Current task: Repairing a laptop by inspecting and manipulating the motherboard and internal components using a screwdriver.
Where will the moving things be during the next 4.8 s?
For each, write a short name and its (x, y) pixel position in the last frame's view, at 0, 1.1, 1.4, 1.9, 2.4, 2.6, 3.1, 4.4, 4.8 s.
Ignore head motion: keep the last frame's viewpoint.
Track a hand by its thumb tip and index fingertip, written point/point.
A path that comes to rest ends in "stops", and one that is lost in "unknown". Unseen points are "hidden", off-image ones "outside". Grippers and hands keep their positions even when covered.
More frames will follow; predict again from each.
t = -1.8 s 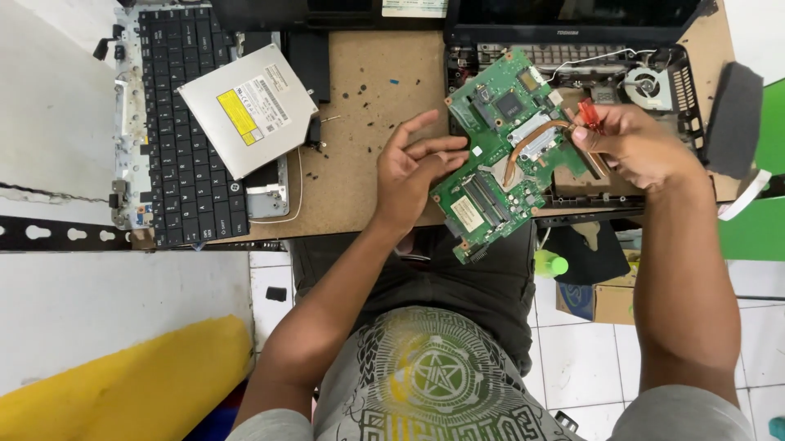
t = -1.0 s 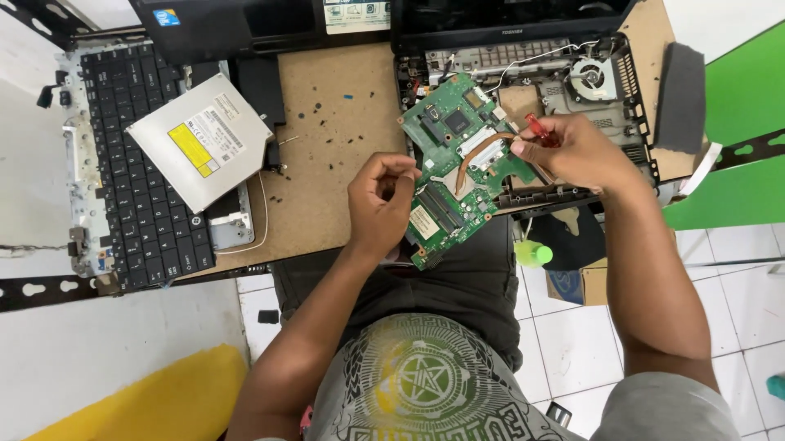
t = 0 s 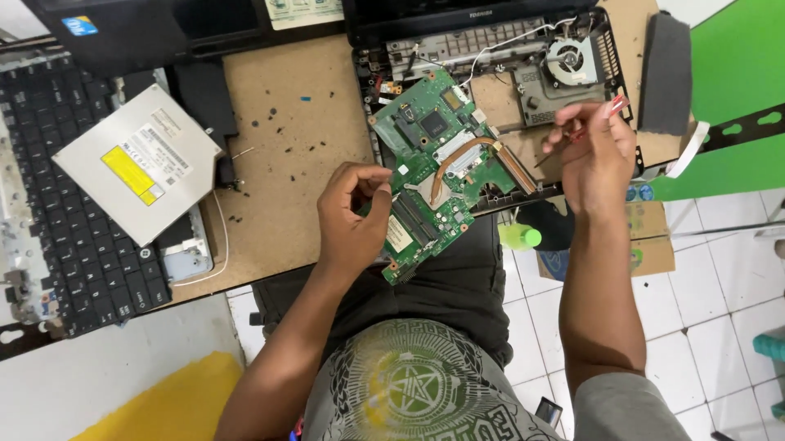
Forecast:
green laptop motherboard: (435, 174) (439, 151) (442, 147) (444, 135) (445, 138) (442, 143) (426, 157) (424, 172) (425, 171)
red-handled screwdriver: (581, 130) (569, 128) (568, 131) (565, 144) (565, 136) (561, 140) (557, 140) (551, 150) (552, 149)
left hand: (377, 186)/(390, 178) (409, 192)/(420, 171) (412, 191)/(422, 171) (421, 193)/(426, 164) (417, 196)/(416, 172) (404, 196)/(412, 175) (394, 203)/(401, 185) (393, 211)/(397, 197) (392, 210)/(398, 196)
right hand: (613, 103)/(565, 111) (570, 123)/(567, 119) (557, 126)/(557, 126) (545, 143)/(553, 141) (547, 136)/(550, 132) (551, 138)/(558, 135) (546, 134)/(556, 135) (540, 141)/(547, 145) (541, 139)/(545, 146)

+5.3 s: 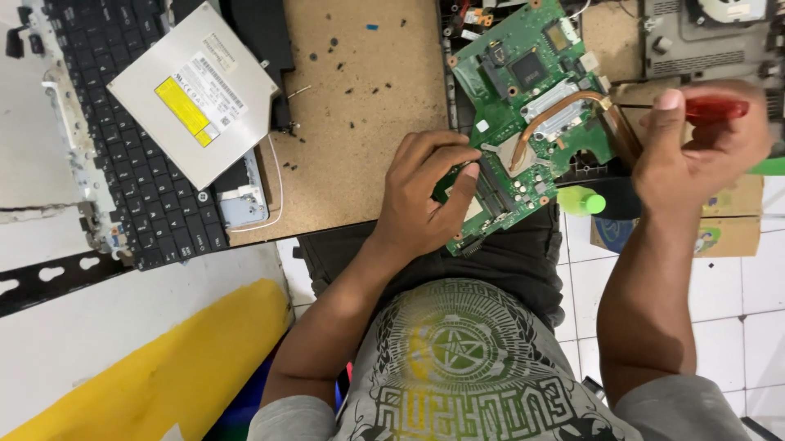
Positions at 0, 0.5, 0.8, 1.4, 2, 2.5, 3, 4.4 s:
green laptop motherboard: (519, 125) (523, 130) (517, 144) (506, 145) (500, 139) (496, 143) (500, 140) (506, 144)
red-handled screwdriver: (684, 108) (697, 105) (691, 101) (665, 128) (601, 137) (580, 136) (606, 140) (601, 126)
left hand: (472, 170)/(480, 155) (473, 170)/(479, 158) (470, 155)/(480, 147) (493, 92)/(500, 82) (484, 95)/(491, 93) (483, 96)/(488, 102) (467, 83)/(473, 75) (482, 93)/(486, 57)
right hand: (672, 94)/(679, 108) (677, 96)/(686, 92) (679, 90)/(702, 86) (650, 106)/(646, 112) (588, 116)/(579, 125) (556, 137)/(593, 123) (594, 132)/(612, 116) (587, 125)/(614, 107)

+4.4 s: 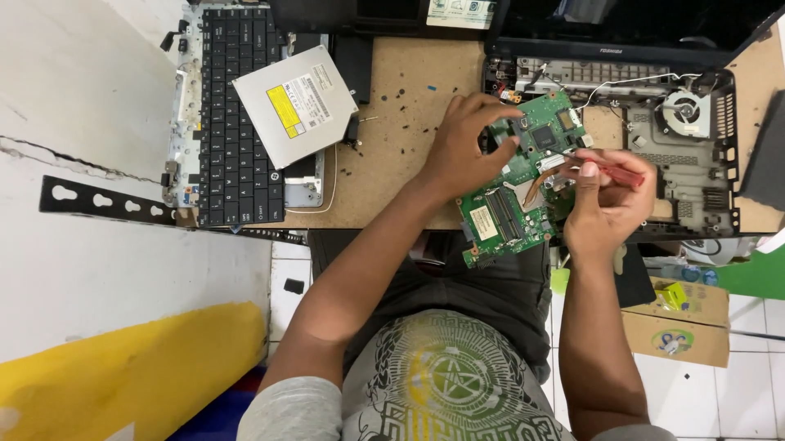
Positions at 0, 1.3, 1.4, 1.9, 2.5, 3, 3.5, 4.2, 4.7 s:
red-handled screwdriver: (601, 168) (589, 173) (588, 174) (579, 172) (589, 177) (577, 163) (556, 161) (595, 167) (622, 165)
left hand: (515, 138)/(521, 116) (528, 115)/(513, 112) (542, 111)/(505, 107) (539, 124)/(530, 127) (543, 137)/(518, 150) (540, 133)/(529, 145) (541, 129)/(554, 100) stops
right hand: (592, 164)/(610, 157) (584, 166)/(601, 163) (582, 170)/(600, 165) (572, 168)/(589, 164) (582, 172)/(594, 168) (566, 169)/(576, 157) (556, 159)/(557, 150) (589, 160)/(593, 162) (614, 160)/(618, 156)

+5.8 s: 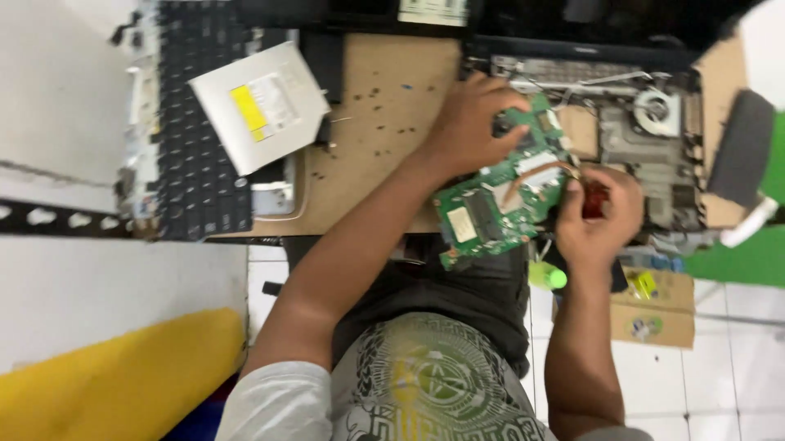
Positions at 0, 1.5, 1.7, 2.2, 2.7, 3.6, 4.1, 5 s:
green laptop motherboard: (509, 181) (518, 187) (515, 187) (511, 183) (518, 182) (522, 181) (543, 174) (543, 163)
red-handled screwdriver: (594, 198) (597, 194) (598, 189) (577, 169) (676, 189) (668, 178) (643, 167) (612, 179)
left hand: (526, 126)/(525, 114) (531, 130)/(533, 123) (530, 149)/(524, 145) (529, 136)/(530, 137) (515, 108)/(516, 102) (515, 104)/(516, 104) (523, 99)/(525, 98) (454, 94)/(449, 88)
right hand: (579, 179)/(583, 175) (580, 184)/(586, 174) (576, 183)/(593, 163) (545, 171)/(563, 140) (656, 195)/(687, 167) (643, 179)/(690, 144) (607, 184)/(653, 146) (587, 192)/(625, 157)

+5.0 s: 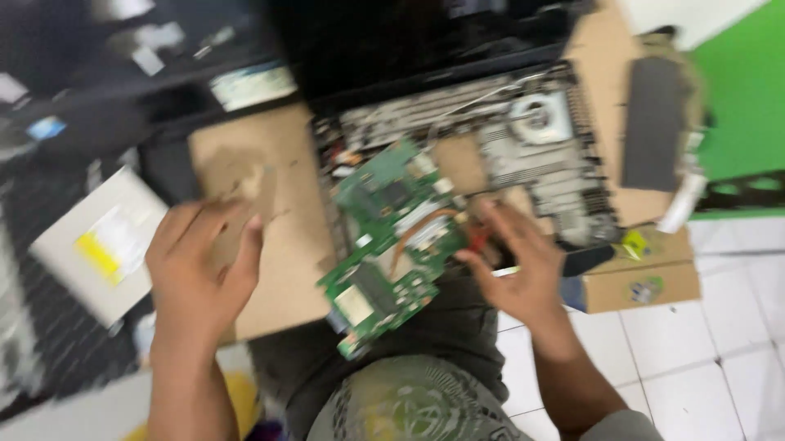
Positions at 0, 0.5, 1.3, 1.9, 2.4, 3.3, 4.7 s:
red-handled screwdriver: (478, 236) (482, 223) (481, 231) (483, 231) (483, 234) (565, 225) (364, 160)
left hand: (252, 217)/(248, 209) (241, 244)/(243, 230) (269, 225)/(274, 219) (252, 234)/(258, 220) (266, 231)/(267, 219) (321, 193)/(322, 202) (311, 166)/(305, 149)
right hand: (459, 254)/(485, 211) (446, 243)/(482, 202) (446, 244)/(480, 207) (448, 243)/(482, 206) (448, 247)/(481, 209) (629, 256)/(555, 218) (448, 136)/(363, 152)

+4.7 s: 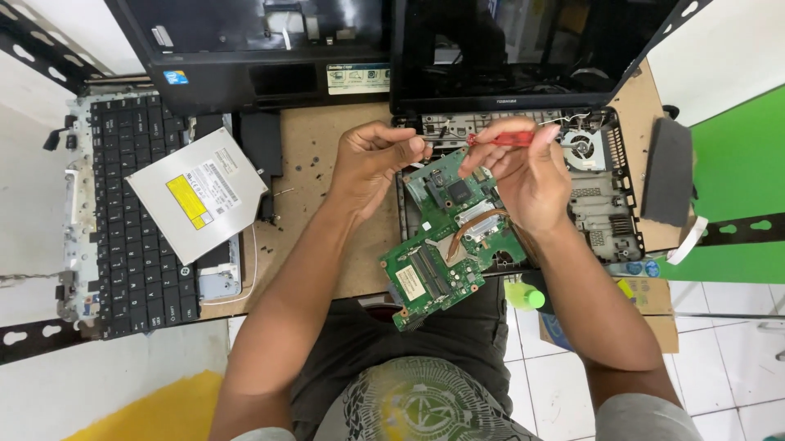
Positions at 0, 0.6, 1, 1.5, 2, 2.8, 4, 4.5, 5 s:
red-handled screwdriver: (481, 140) (473, 134) (468, 124) (470, 109) (426, 110) (420, 107) (414, 100) (408, 102) (411, 112)
tiny black screw: (429, 142) (419, 137) (420, 134) (412, 124) hidden hidden hidden hidden hidden
left hand: (420, 144)/(414, 131) (416, 141)/(410, 130) (419, 138)/(411, 126) (407, 122)/(391, 107) (387, 142)/(395, 134) (391, 144)/(395, 135) (402, 134)/(403, 125) (405, 129)/(405, 125) (409, 126)/(411, 128)
right hand: (558, 128)/(480, 134) (541, 122)/(486, 126) (485, 125)/(473, 114) (487, 103)/(473, 97) (419, 110)/(415, 104) (408, 109)/(406, 105) (393, 106)/(419, 103) (403, 104)/(400, 92) (408, 102)/(395, 88)

